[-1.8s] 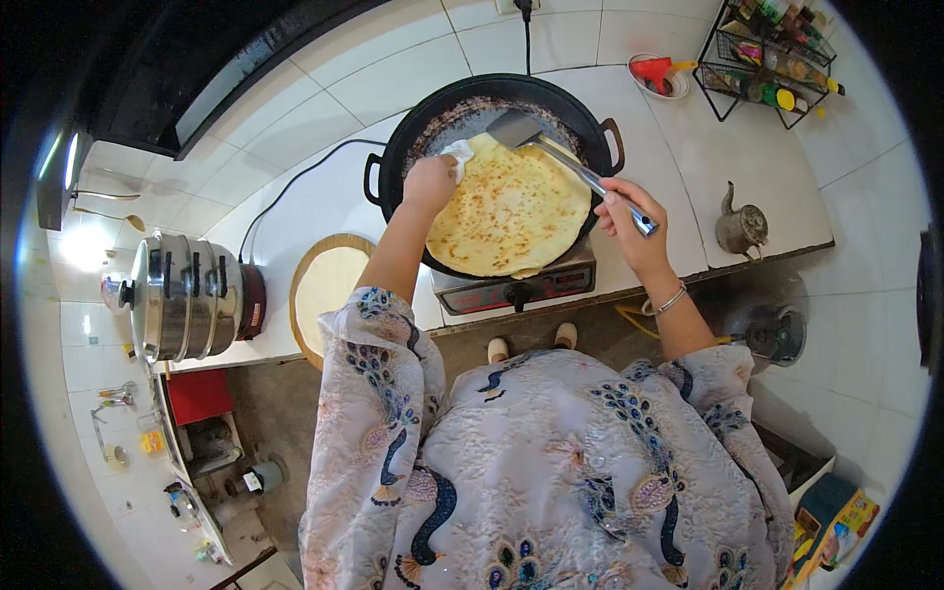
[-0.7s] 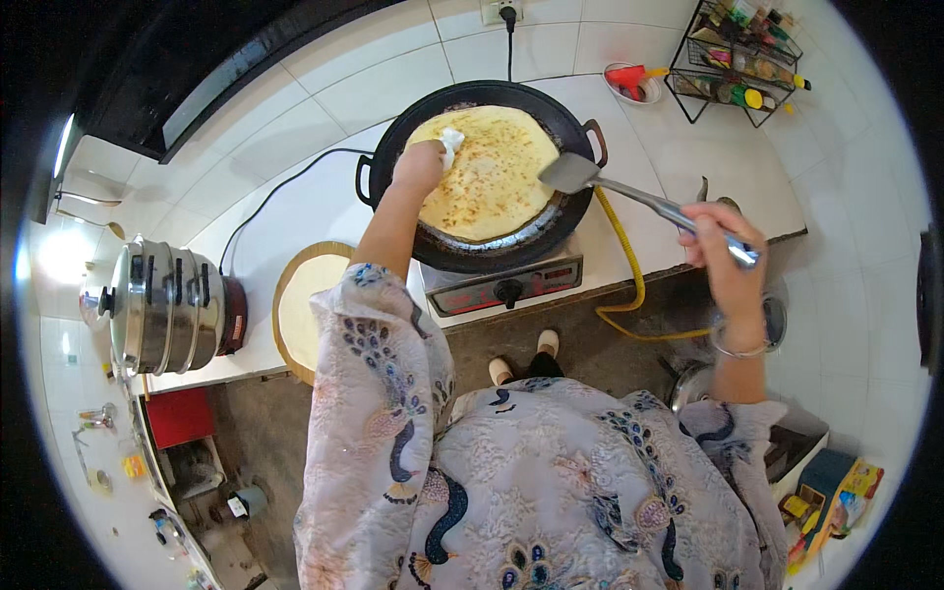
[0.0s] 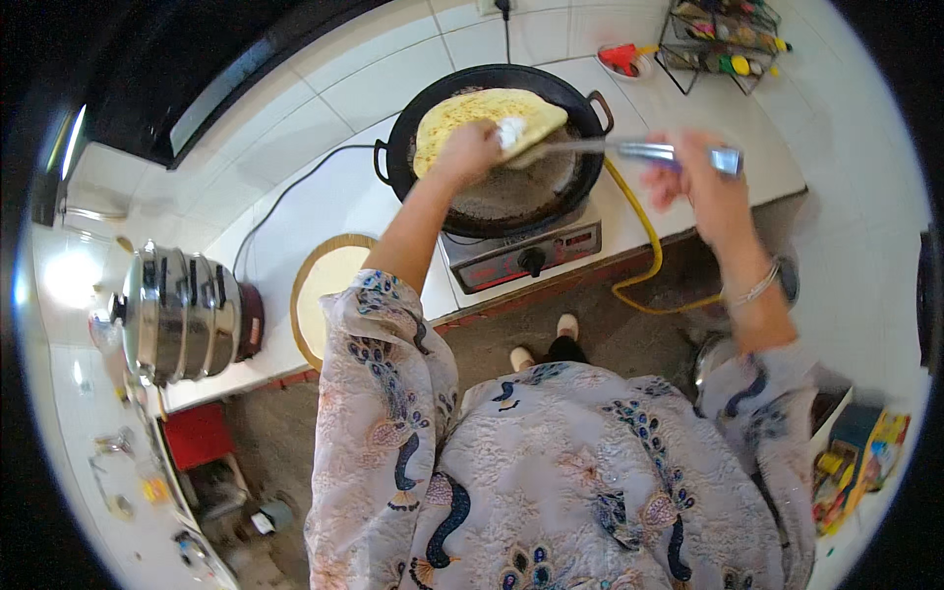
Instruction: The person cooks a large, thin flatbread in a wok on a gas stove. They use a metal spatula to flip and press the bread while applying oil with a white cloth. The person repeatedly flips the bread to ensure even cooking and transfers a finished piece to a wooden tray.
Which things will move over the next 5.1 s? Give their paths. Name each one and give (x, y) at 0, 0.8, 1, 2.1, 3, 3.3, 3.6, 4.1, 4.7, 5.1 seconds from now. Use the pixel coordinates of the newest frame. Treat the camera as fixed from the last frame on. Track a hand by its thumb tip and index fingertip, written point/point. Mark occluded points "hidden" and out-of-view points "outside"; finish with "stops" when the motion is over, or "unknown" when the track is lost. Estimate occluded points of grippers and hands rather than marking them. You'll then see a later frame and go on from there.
large browned flatbread: (479, 125) (499, 96) (495, 96) (499, 143) (499, 157) (495, 159) (487, 149) (489, 141) (501, 114) (461, 75)
metal spatula: (619, 149) (558, 21) (553, 13) (695, 101) (657, 120) (634, 131) (621, 134) (666, 80) (608, 32) outside
crumpled white cloth: (509, 133) (445, 70) (437, 69) (493, 116) (490, 127) (436, 152) (434, 128) (492, 124) (489, 111) (495, 121)
left hand: (497, 140)/(495, 139) (454, 35)/(459, 67) (443, 34)/(452, 66) (483, 126)/(479, 122) (486, 141)/(485, 135) (444, 167)/(438, 163) (432, 145)/(431, 141) (499, 133)/(491, 137) (481, 121)/(480, 130) (359, 57)/(378, 65)
right hand: (674, 134)/(650, 140) outside outside (762, 92)/(741, 97) (716, 134)/(698, 131) (685, 148)/(670, 143) (667, 148)/(653, 143) (688, 57)/(681, 65) outside outside

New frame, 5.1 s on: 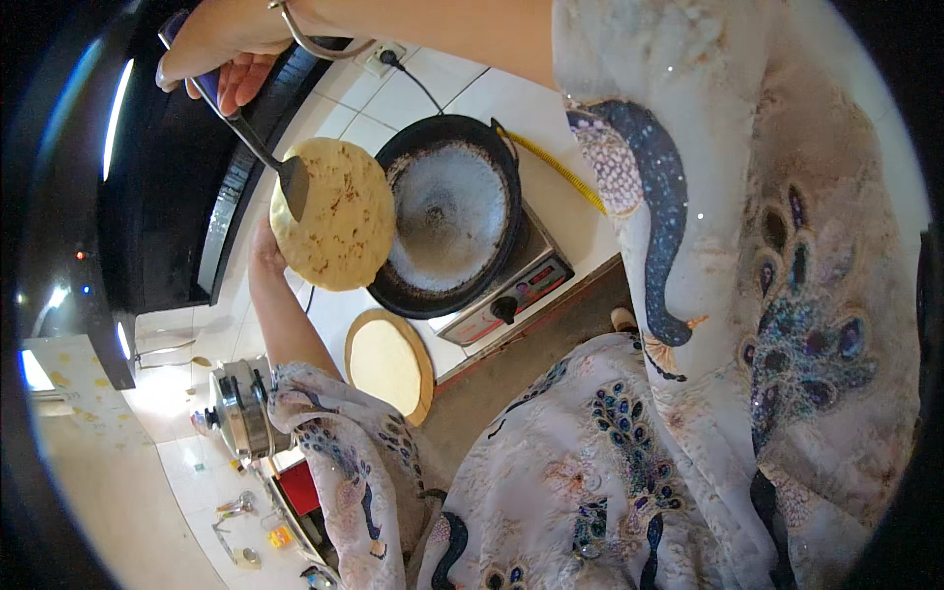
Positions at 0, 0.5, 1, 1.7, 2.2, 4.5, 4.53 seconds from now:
large browned flatbread: (333, 212) (351, 214) (450, 221) (382, 208) (408, 198) (393, 204) (393, 204)
metal spatula: (239, 127) (270, 125) (529, 158) (478, 194) (517, 164) (502, 274) (500, 277)
crumpled white cloth: (424, 191) (437, 200) (450, 208) (434, 200) (403, 222) (429, 389) (430, 390)
left hand: (281, 202)/(302, 196) (313, 198)/(329, 194) (443, 221)/(447, 220) (440, 216)/(443, 210) (404, 227)/(402, 236) (418, 395)/(421, 383) (419, 396)/(421, 384)
right hand: (214, 126)/(259, 139) (258, 103)/(301, 121) (534, 103)/(545, 123) (507, 168)/(501, 173) (586, 136)/(569, 141) (561, 289)/(549, 295) (556, 290)/(542, 294)

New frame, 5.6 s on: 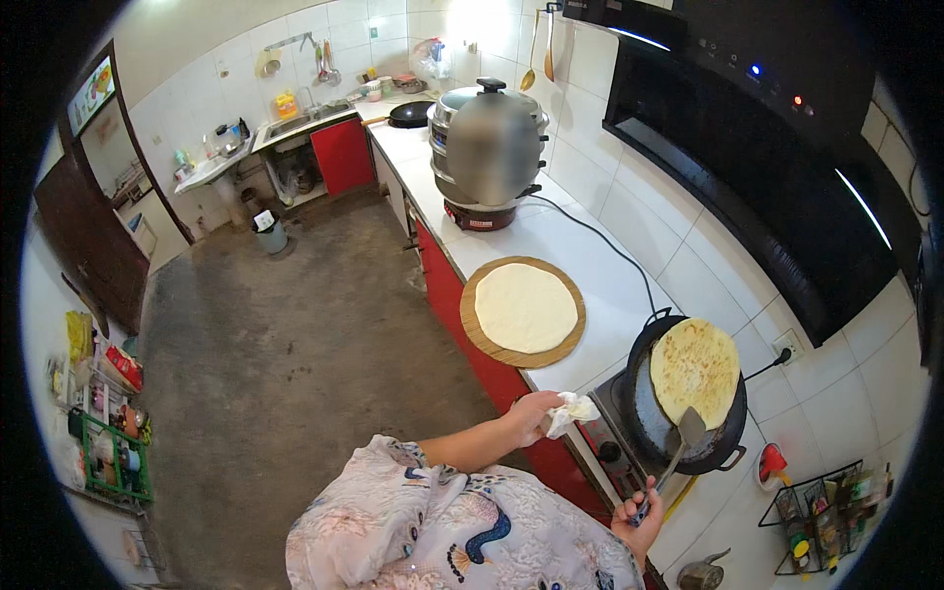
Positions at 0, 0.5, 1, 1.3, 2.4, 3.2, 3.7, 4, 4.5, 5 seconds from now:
metal spatula: (667, 469) (666, 402) (604, 536) (644, 461) (697, 438) (686, 460) (680, 458) (673, 457) (677, 455) (679, 475)
crumpled white cloth: (572, 413) (561, 404) (567, 391) (564, 390) (550, 385) (548, 377) (517, 363) (512, 363) (503, 371) (533, 385)
left hand: (562, 397)/(572, 401) (552, 390)/(563, 393) (558, 375)/(568, 377) (565, 373)/(575, 376) (542, 371)/(554, 372) (537, 363)/(547, 364) (510, 351)/(521, 351) (505, 350)/(516, 351) (495, 356)/(509, 361) (530, 368)/(537, 373)
right hand: (657, 490)/(654, 478) (640, 521)/(649, 497) (627, 576)/(636, 543) (626, 557)/(631, 537) (721, 490)/(723, 461) (694, 488)/(688, 484) (687, 482)/(683, 478) (676, 482)/(673, 478) (674, 486)/(680, 477) (672, 501)/(671, 495)

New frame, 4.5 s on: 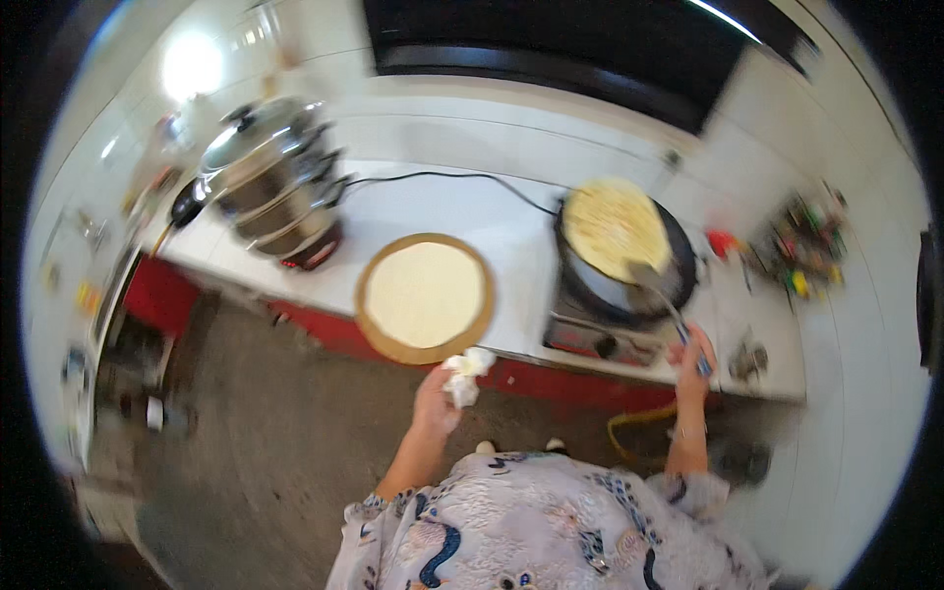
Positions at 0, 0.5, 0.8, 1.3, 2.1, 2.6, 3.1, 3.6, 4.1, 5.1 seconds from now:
metal spatula: (671, 311) (689, 326) (700, 321) (713, 308) (721, 335) (714, 326) (700, 320) (711, 323) (708, 301) (685, 288)
crumpled white cloth: (468, 373) (501, 359) (531, 347) (545, 314) (594, 301) (552, 288) (547, 275) (552, 275) (514, 289) (543, 289)
left hand: (449, 367)/(463, 359) (486, 349)/(495, 347) (520, 334)/(529, 333) (535, 303)/(541, 301) (583, 295)/(586, 290) (546, 279)/(549, 272) (531, 269)/(538, 264) (538, 269)/(545, 263) (502, 286)/(504, 278) (529, 281)/(536, 276)
right hand: (693, 336)/(686, 324) (703, 349)/(696, 344) (714, 345)/(708, 339) (720, 340)/(718, 331) (729, 361)/(725, 354) (727, 357)/(720, 348) (716, 356)/(711, 345) (731, 354)/(725, 343) (722, 326)/(716, 319) (700, 314)/(693, 306)

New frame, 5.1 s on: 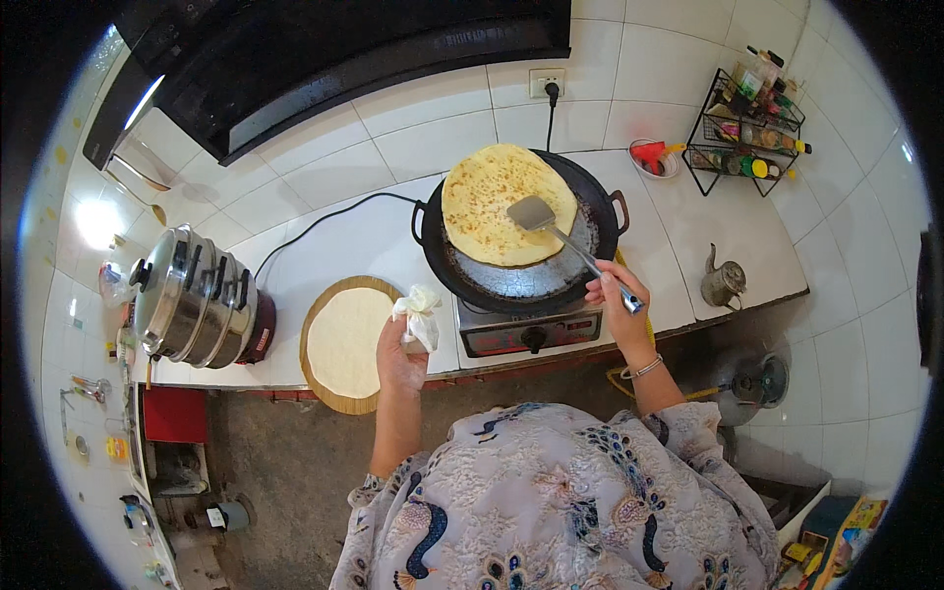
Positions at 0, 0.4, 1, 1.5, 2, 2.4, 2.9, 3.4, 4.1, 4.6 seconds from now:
metal spatula: (578, 251) (576, 250) (593, 292) (585, 302) (602, 296) (620, 277) (631, 269) (605, 290) (624, 250) (627, 246)
crumpled white cloth: (419, 316) (412, 325) (422, 320) (446, 317) (476, 340) (464, 367) (477, 356) (472, 328) (470, 227) (495, 224)
left hand: (397, 316)/(408, 304) (392, 323)/(401, 311) (403, 320)/(413, 308) (425, 318)/(434, 305) (457, 343)/(460, 331) (447, 371)/(448, 355) (459, 360)/(461, 347) (453, 330)/(454, 317) (473, 238)/(469, 226) (503, 247)/(500, 246)
right hand: (607, 276)/(599, 266) (606, 274)/(599, 266) (636, 326)/(625, 314) (613, 350)/(609, 335) (639, 342)/(632, 317) (662, 317)/(652, 303) (670, 305)/(660, 291) (647, 313)/(638, 309) (655, 277)/(647, 267) (654, 261)/(644, 262)

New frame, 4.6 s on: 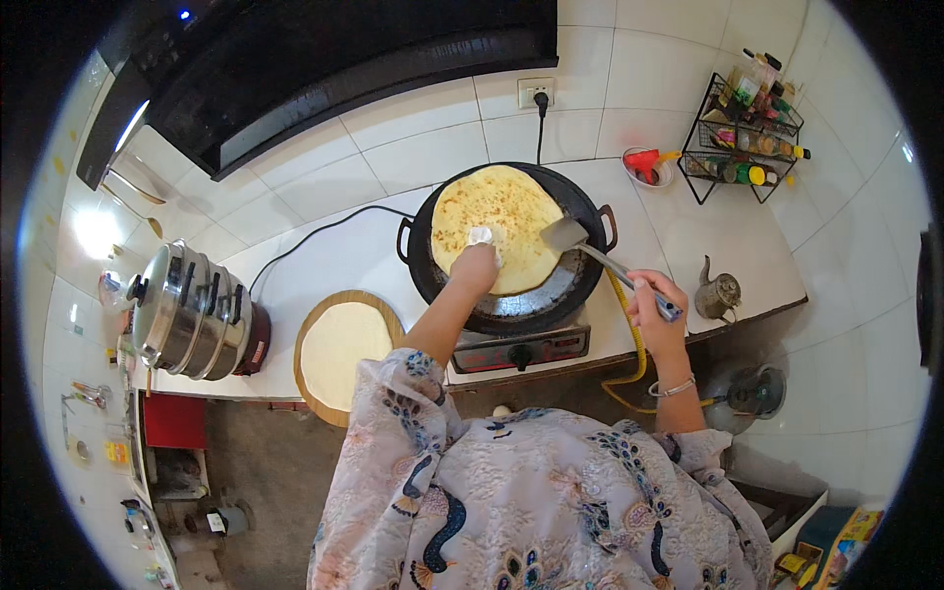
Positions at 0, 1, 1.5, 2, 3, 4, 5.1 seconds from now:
metal spatula: (612, 265) (639, 281) (603, 308) (629, 293) (639, 286) (635, 296) (631, 289)
crumpled white cloth: (482, 239) (556, 245) (515, 267) (468, 254) (493, 264) (482, 272) (499, 252)
left hand: (490, 263)/(488, 261) (554, 258)/(555, 253) (502, 273)/(506, 268) (485, 278)/(478, 276) (496, 291)/(495, 290) (483, 271)/(476, 273) (508, 274)/(502, 272)
right hand: (640, 281)/(630, 282) (682, 285)/(669, 284) (637, 302)/(619, 302) (683, 303)/(668, 302) (679, 304)/(667, 301) (674, 319)/(663, 310) (669, 302)/(657, 298)

